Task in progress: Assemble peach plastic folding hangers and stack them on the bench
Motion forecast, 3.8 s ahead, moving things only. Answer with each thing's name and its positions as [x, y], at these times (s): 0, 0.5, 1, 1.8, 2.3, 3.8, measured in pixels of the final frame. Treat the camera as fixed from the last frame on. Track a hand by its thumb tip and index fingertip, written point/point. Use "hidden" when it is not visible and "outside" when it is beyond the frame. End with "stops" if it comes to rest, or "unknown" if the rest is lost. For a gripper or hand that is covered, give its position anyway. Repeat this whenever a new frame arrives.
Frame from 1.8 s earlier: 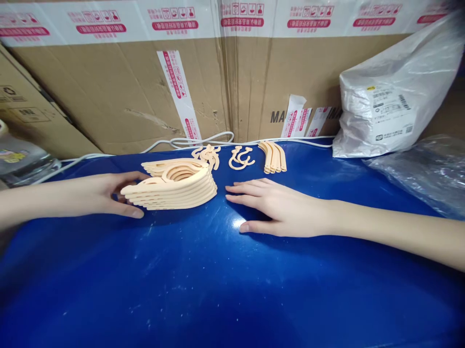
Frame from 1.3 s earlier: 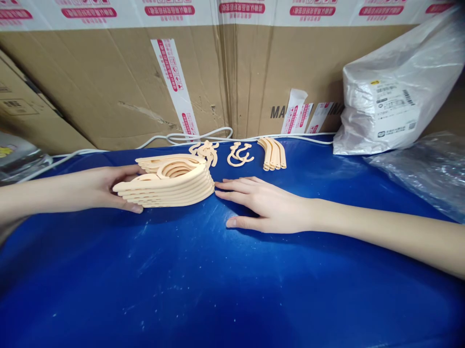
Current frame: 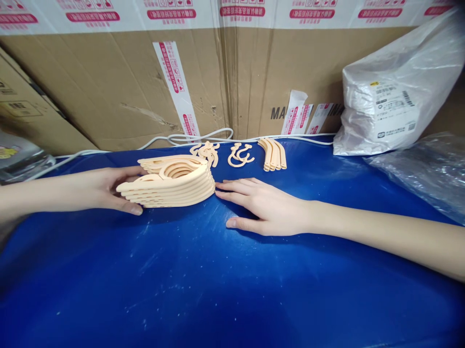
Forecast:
right hand: [227, 227]/[215, 195] [228, 227]/[214, 190] [214, 197]/[215, 173] [206, 192]/[210, 183] [208, 192]/[213, 182] [210, 194]/[213, 183]

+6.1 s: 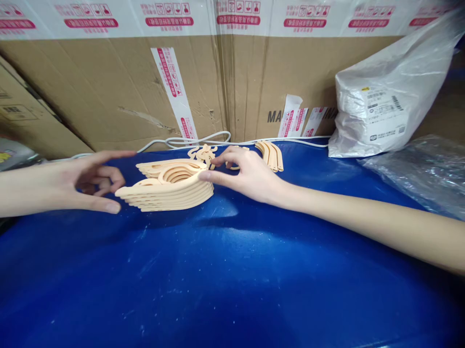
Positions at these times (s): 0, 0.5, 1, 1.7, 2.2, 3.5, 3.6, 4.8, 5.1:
peach curved hanger arm: hidden hidden hidden [278, 141] [275, 224] [272, 246] stops
peach curved hanger arm: hidden hidden hidden [280, 137] [276, 218] [260, 235] stops
peach hanger hook: hidden [230, 164] [230, 164] [230, 164] [230, 164] [226, 160] [225, 160] [228, 204] [229, 204]
peach hanger end clip piece: hidden hidden hidden hidden hidden hidden hidden [203, 151] [205, 139]
right hand: [199, 175]/[213, 174] [274, 142]/[288, 143] [263, 149]/[279, 148] [271, 135]/[270, 139] [281, 228]/[276, 229] [231, 163]/[234, 166] [234, 164]/[235, 167] [238, 214]/[242, 217] [237, 213]/[241, 213]

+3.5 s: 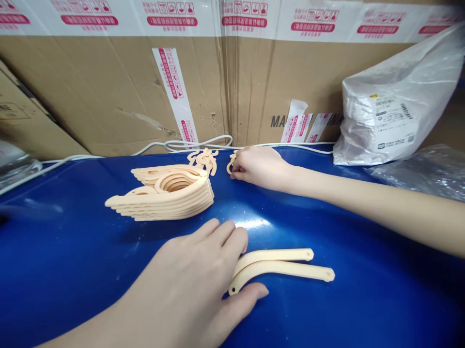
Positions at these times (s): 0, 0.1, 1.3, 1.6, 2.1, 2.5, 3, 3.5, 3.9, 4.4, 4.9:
peach hanger hook: [229, 168] [228, 169] [231, 223] [233, 224] [233, 231] hidden hidden hidden hidden [247, 241] [236, 232]
peach hanger end clip piece: hidden hidden [205, 158] [207, 145] [290, 177] [311, 201] [297, 201] [292, 205] [289, 201] [271, 210] [271, 210]
left hand: [256, 277]/[239, 266] [249, 225]/[225, 214] [215, 158]/[200, 159] [220, 143]/[203, 143] [299, 170]/[287, 172] [306, 213]/[300, 200] [277, 206]/[274, 211] [275, 211]/[269, 216] [273, 208]/[264, 211] [255, 223]/[244, 227] [230, 237]/[232, 236]
right hand: [235, 172]/[237, 174] [238, 173]/[238, 177] [244, 235]/[247, 238] [243, 235]/[246, 234] [314, 174]/[305, 146] [320, 192]/[309, 191] [305, 195]/[296, 192] [307, 202]/[296, 198] [302, 199]/[291, 196] [308, 195]/[296, 188] [279, 222]/[268, 215]

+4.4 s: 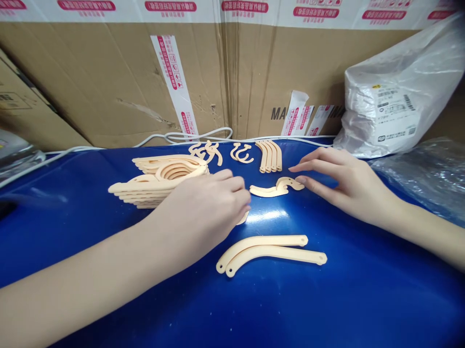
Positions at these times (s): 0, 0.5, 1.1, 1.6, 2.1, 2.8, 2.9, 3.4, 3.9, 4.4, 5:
peach curved hanger arm: [272, 251] [272, 251] [272, 251] [272, 251] [272, 251] [277, 259] [277, 260] [215, 244] [227, 216] [237, 224] [244, 228]
peach hanger hook: [242, 220] [231, 213] [252, 214] [245, 213] [257, 195] [279, 180] [278, 182] [279, 185] [281, 184] [290, 183] [296, 189]
left hand: [250, 204]/[240, 210] [225, 217]/[228, 218] [254, 253]/[257, 246] [244, 246]/[255, 238] [223, 217]/[238, 216] [250, 259]/[238, 263] [250, 257]/[237, 262] [210, 183]/[230, 205] [238, 225]/[246, 217] [243, 236]/[250, 227] [248, 251]/[252, 245]
right hand: [301, 180]/[291, 174] [272, 202]/[263, 198] [245, 203]/[234, 195] [236, 198]/[237, 200] [266, 202]/[270, 211] [268, 200]/[261, 202] [267, 204]/[264, 196] [269, 207]/[266, 189] [270, 201]/[271, 192] [276, 198]/[279, 187] [286, 212]/[280, 190]

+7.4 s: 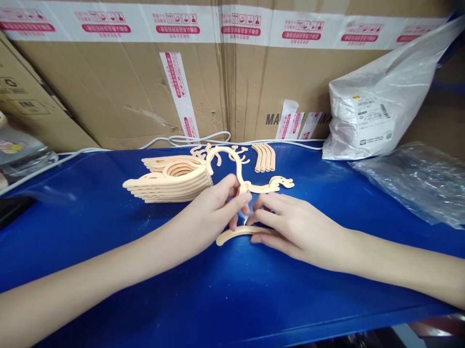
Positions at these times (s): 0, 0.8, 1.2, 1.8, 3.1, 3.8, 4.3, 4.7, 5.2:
peach curved hanger arm: [231, 205] [223, 215] [215, 219] [213, 222] hidden [210, 214] [260, 222] [262, 206] [285, 196]
peach curved hanger arm: [253, 230] [273, 198] [270, 199] [266, 201] [271, 204] [273, 188] [264, 174] [265, 173] [277, 168]
peach hanger hook: [235, 159] [249, 166] [248, 173] [246, 173] [254, 180] [257, 180] [255, 179] [264, 183] [279, 177]
peach hanger end clip piece: [272, 186] [272, 186] [272, 186] [272, 186] [272, 186] [272, 186] [272, 186] [272, 186] [251, 189]
left hand: [253, 193]/[246, 205] [255, 187]/[254, 201] [251, 189]/[251, 205] [249, 194]/[253, 203] [255, 197]/[238, 222] [257, 204]/[238, 223] [261, 227]/[257, 224] [255, 215]/[264, 200] [255, 212]/[244, 205]
right hand: [253, 238]/[255, 228] [266, 205]/[260, 197] [262, 202]/[267, 198] [260, 206]/[265, 200] [259, 209]/[268, 208] [264, 194]/[260, 182] [267, 186]/[263, 186] [275, 178]/[270, 181] [296, 171]/[286, 175]

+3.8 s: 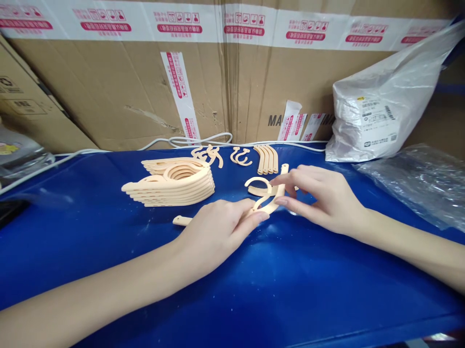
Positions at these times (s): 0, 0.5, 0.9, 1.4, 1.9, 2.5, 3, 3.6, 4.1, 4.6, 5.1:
peach curved hanger arm: [218, 222] [271, 231] [271, 213] [294, 201] [292, 202] [270, 205] [271, 204] [278, 201] [277, 205] [283, 206] [283, 205]
peach curved hanger arm: [280, 192] [271, 177] [271, 176] [284, 171] [280, 181] [285, 180] [289, 172] [288, 169] [289, 166] [285, 175] [284, 176]
peach hanger hook: [267, 186] [264, 183] [273, 188] [287, 181] [283, 187] [280, 182] [283, 179] [282, 175] [284, 174] [281, 180] [280, 181]
peach hanger end clip piece: [267, 191] [267, 191] [267, 191] [260, 194] [256, 199] [255, 201] [252, 198] [252, 200] [258, 204] hidden hidden
left hand: [269, 211]/[247, 231] [274, 236]/[267, 231] [266, 222]/[273, 206] [265, 219]/[252, 211] [257, 213]/[255, 200] [251, 209]/[251, 210] [243, 204]/[251, 201] [247, 202]/[259, 192] [265, 211]/[254, 209] [261, 212]/[246, 209] [267, 216]/[249, 213]
right hand: [276, 200]/[270, 187] [278, 191]/[273, 191] [285, 182]/[279, 186] [305, 175]/[294, 179] [293, 180]/[288, 186] [276, 208]/[277, 208] [275, 210]/[277, 204] [279, 209]/[275, 199] [278, 212]/[274, 203] [279, 214]/[272, 208] [278, 213]/[273, 209]

